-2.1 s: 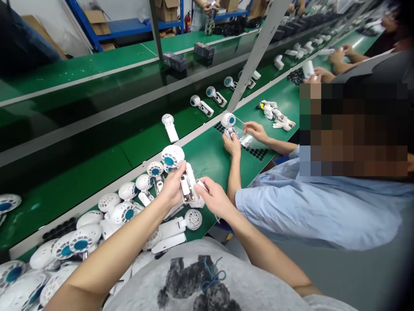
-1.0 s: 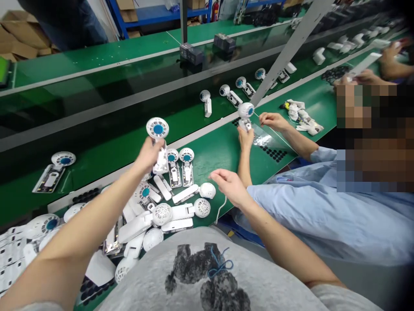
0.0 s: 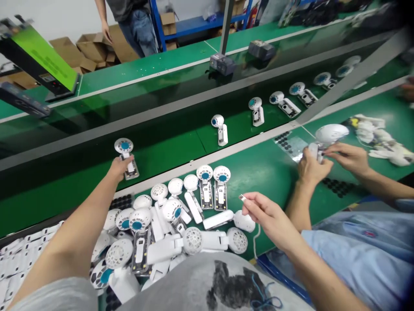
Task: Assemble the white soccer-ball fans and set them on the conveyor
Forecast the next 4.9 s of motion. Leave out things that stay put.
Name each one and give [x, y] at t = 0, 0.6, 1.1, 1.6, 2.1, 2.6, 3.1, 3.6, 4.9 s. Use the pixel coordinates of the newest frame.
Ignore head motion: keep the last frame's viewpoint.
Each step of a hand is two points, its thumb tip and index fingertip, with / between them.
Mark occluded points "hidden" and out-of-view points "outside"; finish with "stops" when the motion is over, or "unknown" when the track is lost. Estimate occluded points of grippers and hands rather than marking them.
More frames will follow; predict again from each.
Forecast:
white charging cable: [255, 225] [246, 240] [249, 247] [242, 236] [279, 233] [289, 245] [264, 251] [255, 252] [287, 240]
white fan with blue center: [131, 185] [238, 226] [264, 269] [270, 259] [210, 138] [280, 154] [280, 154] [280, 154] hidden
white fan with blue center: [228, 219] [228, 219] [228, 219] [228, 219] [228, 219] [238, 218] [229, 219] [236, 232] [189, 143]
right hand: [243, 199]/[240, 199] [232, 221]/[232, 222] [234, 230]/[235, 234] [233, 220]/[236, 224] [268, 207]/[268, 213] [281, 212]/[277, 219] [249, 227]/[248, 232] [240, 232]/[244, 240] [277, 212]/[276, 219]

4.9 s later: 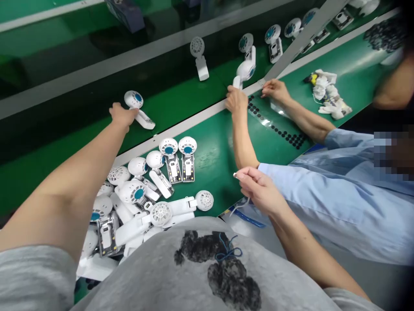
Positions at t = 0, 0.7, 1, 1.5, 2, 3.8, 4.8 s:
white charging cable: [246, 195] [223, 217] [198, 222] [196, 223] [189, 221] [193, 191] [178, 258]
white fan with blue center: [138, 109] [206, 53] stops
white fan with blue center: [146, 223] [147, 208] [142, 225] [158, 225] [148, 224] [184, 91] [184, 91]
left hand: [145, 102]/[145, 111] [157, 203]/[158, 189] [166, 187]/[171, 185] [180, 197]/[180, 188] [172, 191]/[174, 182] [37, 144]/[34, 142] [124, 202]/[147, 183]
right hand: [238, 173]/[238, 179] [210, 199]/[209, 200] [187, 210]/[186, 215] [181, 220]/[186, 226] [174, 210]/[176, 214] [176, 173]/[187, 182] [150, 240]/[158, 233]

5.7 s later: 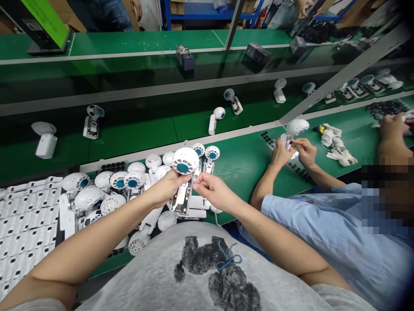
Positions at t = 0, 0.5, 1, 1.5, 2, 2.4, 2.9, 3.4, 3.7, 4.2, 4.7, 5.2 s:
white charging cable: [207, 199] [215, 179] [209, 171] [204, 181] [212, 194] [214, 194] [216, 177] [214, 181] [211, 190] [213, 203] [210, 205] [220, 184]
white fan with blue center: [184, 177] [159, 118] [195, 112] stops
black-patched soccer-ball fan: [92, 121] [92, 121] [110, 116] [182, 149] [195, 164] [183, 161] [220, 111] stops
white fan with blue center: [45, 138] [45, 138] [45, 138] [45, 138] [45, 138] [45, 138] [45, 138] [113, 124] [145, 118] [204, 169] [202, 173] [222, 130]
left hand: [195, 174]/[196, 166] [168, 120]/[167, 121] [119, 110]/[123, 112] [183, 151]/[186, 151] [193, 161]/[196, 155] [181, 149]/[181, 150] [133, 112]/[135, 115] [123, 123]/[124, 125] [154, 125]/[158, 130] [205, 162]/[204, 161] [203, 172]/[203, 164] [204, 147]/[204, 143]
right hand: [192, 186]/[197, 189] [205, 167]/[209, 174] [203, 160]/[204, 167] [194, 165]/[194, 168] [200, 180]/[203, 185] [202, 176]/[205, 181] [208, 162]/[210, 172] [207, 164]/[209, 172] [202, 170]/[203, 173] [201, 185]/[202, 189] [198, 190]/[200, 194] [219, 168]/[219, 173]

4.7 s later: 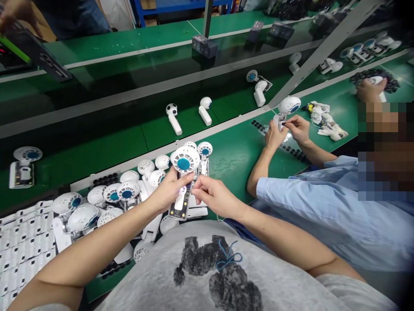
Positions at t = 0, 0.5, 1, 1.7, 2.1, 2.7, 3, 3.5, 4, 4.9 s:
white charging cable: [207, 204] [214, 181] [230, 204] [248, 194] [217, 195] [207, 203] [205, 201] [221, 186] [218, 174] [204, 193]
white fan with blue center: [183, 179] [197, 131] [182, 122] [172, 115] stops
white fan with blue center: [204, 157] [204, 157] [204, 157] [211, 154] [187, 166] [181, 178] [180, 177] [137, 146] [171, 109] [171, 109]
white fan with blue center: [24, 166] [24, 166] [24, 166] [24, 166] [24, 166] [24, 166] [24, 166] [24, 166] [24, 166] [169, 159]
left hand: [194, 171]/[194, 163] [193, 146]/[192, 141] unknown
right hand: [192, 191]/[196, 195] [211, 165]/[212, 170] [221, 179]/[222, 187] [243, 172]/[241, 178] [206, 178]/[205, 181] [194, 184]/[197, 189] [192, 185]/[194, 190] [199, 166]/[199, 173] [205, 159]/[205, 170] [188, 172]/[188, 176]

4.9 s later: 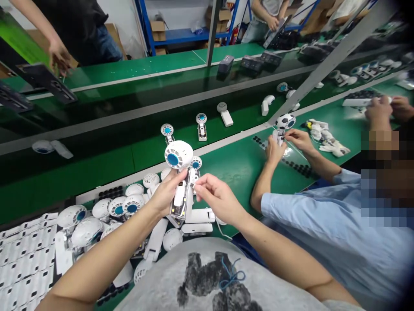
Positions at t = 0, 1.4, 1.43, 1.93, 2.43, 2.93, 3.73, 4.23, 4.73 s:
white charging cable: [211, 209] [216, 191] [215, 189] [212, 184] [210, 179] [208, 208] [205, 214] [231, 199] [241, 202]
white fan with blue center: [180, 175] [138, 145] [140, 144] [182, 134] stops
white fan with blue center: [52, 148] [52, 148] [52, 148] [89, 128] [119, 112] [172, 174] [176, 192] [130, 143] [132, 149]
left hand: [187, 170]/[188, 166] [142, 141]/[144, 142] unknown
right hand: [195, 187]/[196, 191] [202, 177]/[209, 186] [202, 176]/[208, 186] unknown

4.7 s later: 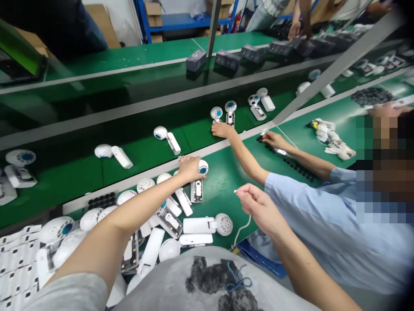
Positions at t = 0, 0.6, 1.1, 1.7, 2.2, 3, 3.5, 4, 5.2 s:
white charging cable: [247, 219] [226, 259] [208, 273] [191, 268] [203, 210] [193, 220] [200, 252] [204, 249] [234, 216]
white fan with blue center: [199, 179] [182, 233] [166, 287] [136, 273] [114, 161] [115, 168] [117, 181] stops
white fan with blue center: [21, 168] [21, 168] [21, 168] [21, 168] [21, 168] [106, 162] [156, 214] [174, 223] [89, 149]
left hand: [208, 180]/[205, 162] [185, 194]/[186, 173] [191, 242]/[180, 193] [155, 226]/[147, 191] [118, 146]/[115, 142] [115, 153]/[123, 158] [175, 201]/[175, 192] [194, 212]/[191, 198] [135, 134]/[128, 130]
right hand: [238, 191]/[239, 197] [210, 233]/[207, 235] [189, 252]/[192, 259] [175, 250]/[181, 252] [197, 210]/[202, 215] [181, 198]/[184, 204] [181, 225]/[182, 227] [187, 230]/[190, 234] [224, 199]/[224, 209]

